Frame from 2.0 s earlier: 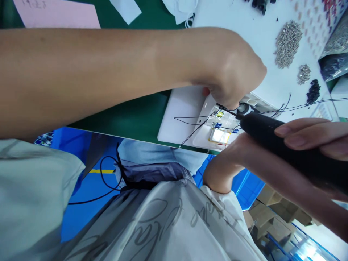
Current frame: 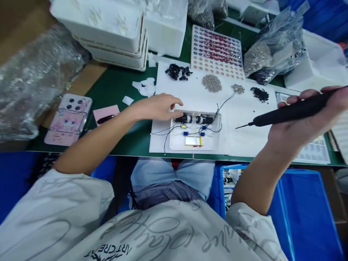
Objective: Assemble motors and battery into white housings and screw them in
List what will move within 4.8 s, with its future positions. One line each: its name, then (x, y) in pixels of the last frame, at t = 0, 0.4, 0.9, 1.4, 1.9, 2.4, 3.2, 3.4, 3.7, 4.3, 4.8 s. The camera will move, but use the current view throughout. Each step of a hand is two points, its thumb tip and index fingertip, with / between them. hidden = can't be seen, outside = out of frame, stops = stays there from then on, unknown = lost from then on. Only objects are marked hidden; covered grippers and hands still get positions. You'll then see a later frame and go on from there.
black electric screwdriver: (302, 109) (305, 69) (286, 82) (294, 79) (293, 81) (287, 83) (278, 82) (277, 81) (280, 81) (288, 84) (292, 89)
small black plastic bracket: hidden hidden hidden (186, 74) (204, 116) (203, 122) stops
left hand: (183, 115)/(182, 107) (176, 117)/(178, 113) (177, 89)/(172, 94) (186, 79)/(183, 81) (203, 116)/(202, 115) (199, 126)/(201, 124) (200, 123)/(197, 119) (201, 123)/(196, 121) (202, 123)/(198, 120) (206, 87)/(204, 86) (205, 89)/(203, 92)
right hand: outside/(323, 92) (315, 63)/(286, 69) (293, 77)/(271, 80) (293, 79)/(271, 80) (296, 78)/(273, 79) (295, 77)/(272, 79) (281, 80)/(269, 79) (280, 80)/(270, 78) (282, 80)/(270, 80) (297, 78)/(277, 80) (305, 83)/(281, 85)

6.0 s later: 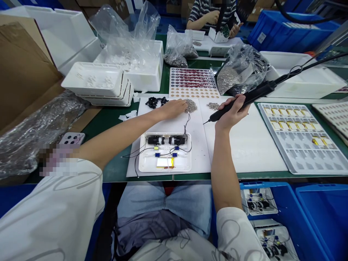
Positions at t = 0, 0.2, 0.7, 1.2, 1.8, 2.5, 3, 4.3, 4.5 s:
black electric screwdriver: (244, 100) (244, 100) (244, 99) (244, 99) (245, 99) (226, 105) (233, 103) (228, 106) (227, 106)
small silver screw: hidden hidden hidden hidden (178, 119) (182, 121) (178, 111) (181, 117) (181, 117)
left hand: (182, 109)/(183, 114) (182, 107)/(184, 112) (181, 109)/(182, 113) (179, 109)/(181, 113) (175, 120)/(178, 122) (181, 119)/(181, 123) (178, 112)/(169, 118) (184, 115)/(179, 119) (184, 116)/(180, 119)
right hand: (247, 95)/(237, 98) (247, 95)/(237, 99) (247, 95)/(237, 98) (247, 95)/(237, 98) (251, 94)/(237, 97) (245, 99)/(222, 93) (249, 99)/(226, 95) (246, 102)/(230, 89) (247, 103)/(232, 90)

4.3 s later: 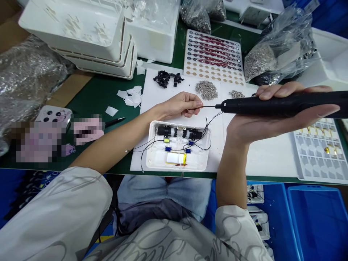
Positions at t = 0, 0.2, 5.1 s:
left hand: (208, 105)/(200, 109) (208, 106)/(200, 109) (191, 132)/(189, 137)

